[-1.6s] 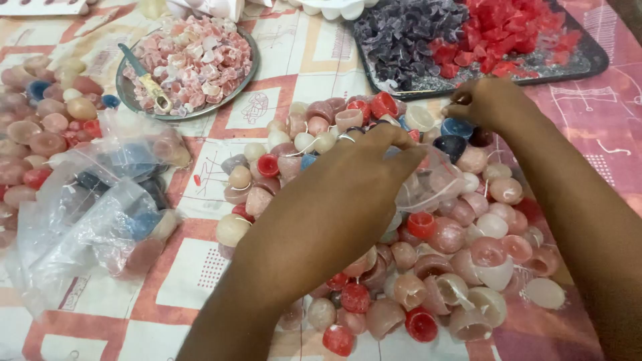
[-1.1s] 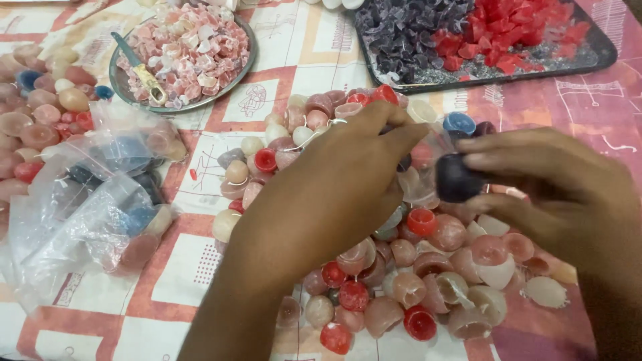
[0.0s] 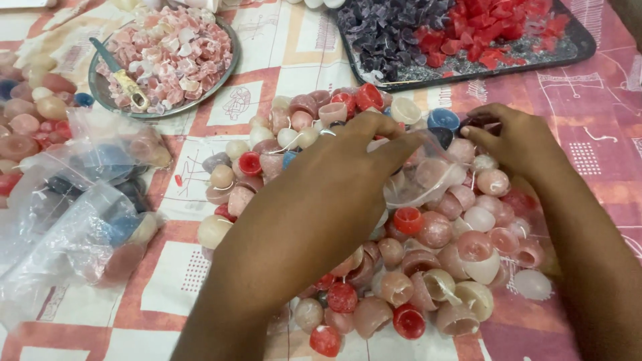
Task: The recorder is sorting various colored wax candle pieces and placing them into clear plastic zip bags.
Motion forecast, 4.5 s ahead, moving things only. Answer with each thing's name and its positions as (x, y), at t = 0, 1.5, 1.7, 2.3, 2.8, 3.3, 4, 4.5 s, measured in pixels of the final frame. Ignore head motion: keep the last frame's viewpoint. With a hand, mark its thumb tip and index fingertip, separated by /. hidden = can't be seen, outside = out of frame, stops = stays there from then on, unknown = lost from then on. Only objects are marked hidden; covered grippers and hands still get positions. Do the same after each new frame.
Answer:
clear plastic zip bag: (421, 172) (405, 176) (407, 176) (408, 173) (445, 199) (432, 188) (447, 192) (447, 195)
dark purple wax candle piece: hidden (386, 173) (395, 181) (419, 204) (436, 219) (430, 205) (435, 205) (439, 207)
dark maroon wax candle piece: (475, 125) (383, 189) (385, 189) hidden hidden hidden hidden hidden
red wax candle piece: (407, 220) (409, 224) (434, 251) (388, 177) (401, 219) (395, 215) (404, 219) hidden
left hand: (363, 184)/(414, 136) (353, 183)/(398, 132) (358, 187)/(399, 129) (355, 169)/(387, 166) (399, 198)/(392, 187) (413, 183)/(408, 155) (420, 180)/(411, 168) (420, 183)/(426, 168)
right hand: (465, 134)/(473, 118) (423, 247)/(399, 220) (463, 267)/(424, 226) (442, 190)/(448, 160) (505, 193)/(506, 171) (484, 159)/(483, 123) (459, 181)/(461, 154) (471, 184)/(478, 172)

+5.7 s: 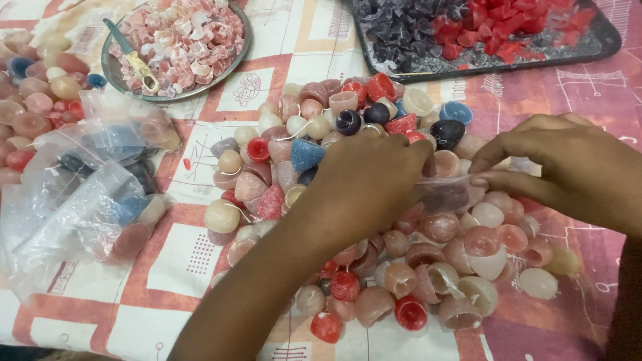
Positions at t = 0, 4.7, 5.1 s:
clear plastic zip bag: (446, 194) (164, 139) (164, 139)
clear plastic zip bag: hidden outside (411, 92)
red wax candle piece: (411, 211) (169, 162) (169, 162)
left hand: (413, 183)/(418, 163) (13, 326)/outside (408, 99)/(421, 45)
right hand: (477, 190)/(479, 167) (400, 276)/(368, 270) (378, 324)/(342, 302)

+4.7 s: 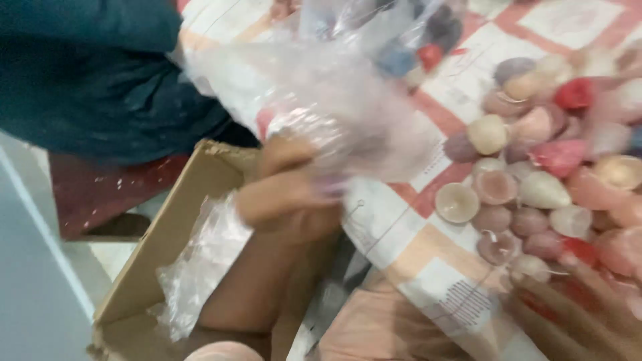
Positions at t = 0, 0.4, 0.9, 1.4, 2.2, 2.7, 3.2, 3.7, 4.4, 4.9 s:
clear plastic zip bag: (316, 110) outside outside outside outside outside outside outside outside outside
left hand: (361, 157)/(358, 145) outside outside outside outside outside outside outside outside outside
right hand: (585, 341)/(558, 309) outside/(592, 342) outside outside outside outside outside outside outside outside

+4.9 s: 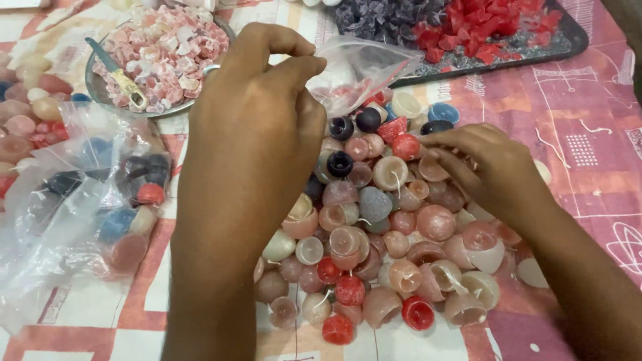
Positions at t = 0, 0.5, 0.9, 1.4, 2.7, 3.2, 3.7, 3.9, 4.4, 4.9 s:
clear plastic zip bag: (359, 72) (365, 95) (370, 102) (358, 92) (328, 84) (323, 74) (365, 63) (371, 110) (379, 107) (371, 98)
dark purple wax candle piece: (368, 119) (381, 118) (392, 117) hidden hidden hidden (348, 83) (361, 131) (366, 128) hidden
dark purple wax candle piece: (341, 127) hidden hidden hidden (327, 97) hidden hidden hidden hidden hidden
dark purple wax candle piece: (339, 163) (339, 163) (339, 163) (339, 163) (339, 163) (339, 163) (392, 170) (437, 168) hidden hidden
left hand: (304, 96)/(319, 70) (319, 121)/(338, 73) (345, 131)/(366, 88) (330, 113)/(344, 56) (299, 106)/(311, 69) (292, 95)/(294, 46) (331, 83)/(338, 22) (328, 118)/(349, 89) (349, 125)/(365, 93) (348, 109)/(352, 67)
right hand: (432, 155)/(426, 136) (391, 119)/(399, 93) (395, 143)/(394, 89) (420, 96)/(423, 70) (362, 117)/(352, 67) (366, 150)/(359, 130) (400, 190)/(377, 149) (452, 193)/(424, 152) (390, 145)/(394, 127) (588, 90)/(575, 92)

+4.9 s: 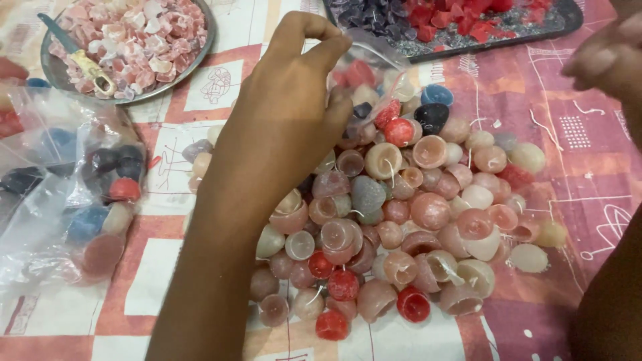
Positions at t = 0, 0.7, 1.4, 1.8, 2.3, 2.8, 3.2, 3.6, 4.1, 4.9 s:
clear plastic zip bag: (369, 80) (369, 75) (374, 78) (374, 76) (370, 81) (412, 124) (428, 174) (427, 171) (427, 173) (422, 179)
dark purple wax candle piece: hidden hidden hidden hidden hidden (398, 158) (409, 194) (397, 196) stops
dark purple wax candle piece: (305, 185) hidden hidden hidden (373, 87) (423, 127) (448, 189) (432, 183) (434, 184) (441, 187)
left hand: (344, 93)/(347, 44) (337, 91)/(340, 46) (338, 90)/(345, 50) (340, 101)/(343, 44) (343, 108)/(351, 62) (368, 113)/(359, 108) (402, 167)/(393, 125) (405, 150)/(388, 139) (409, 162)/(401, 148) (416, 193)/(406, 153)
right hand: (589, 68)/(575, 71) (316, 188)/(307, 184) (323, 200)/(309, 184) (335, 204)/(330, 188) (383, 123)/(392, 65) (451, 97)/(473, 77) (474, 155)/(478, 125) (447, 164)/(449, 140) (446, 152)/(444, 149) (453, 173)/(446, 157)

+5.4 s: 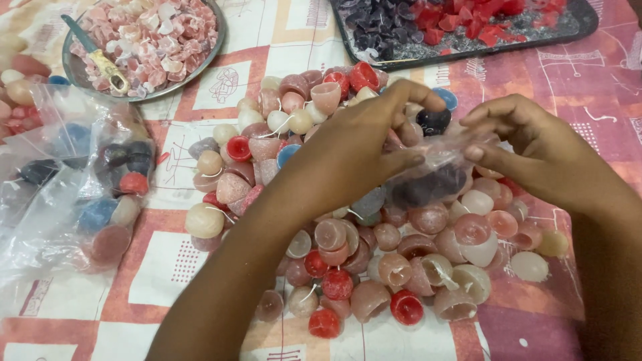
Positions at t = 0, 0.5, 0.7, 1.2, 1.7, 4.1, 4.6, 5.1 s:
clear plastic zip bag: (436, 168) (435, 168) (431, 173) (443, 179) (193, 115) hidden (137, 154) (137, 154)
clear plastic zip bag: hidden hidden hidden hidden hidden outside outside (344, 95)
dark purple wax candle piece: (409, 193) (407, 192) (408, 194) (423, 196) (200, 169) hidden hidden hidden
dark purple wax candle piece: (447, 180) (445, 181) (445, 184) (453, 187) (209, 112) hidden hidden hidden
left hand: (422, 167)/(433, 109) (406, 145)/(423, 107) (402, 155)/(423, 130) (411, 179)/(406, 171) (140, 123)/(149, 130) outside outside (347, 152)/(370, 134)
right hand: (477, 149)/(469, 121) (470, 160)/(457, 130) (465, 172)/(455, 144) (470, 160)/(461, 148) (502, 130)/(493, 106) unknown

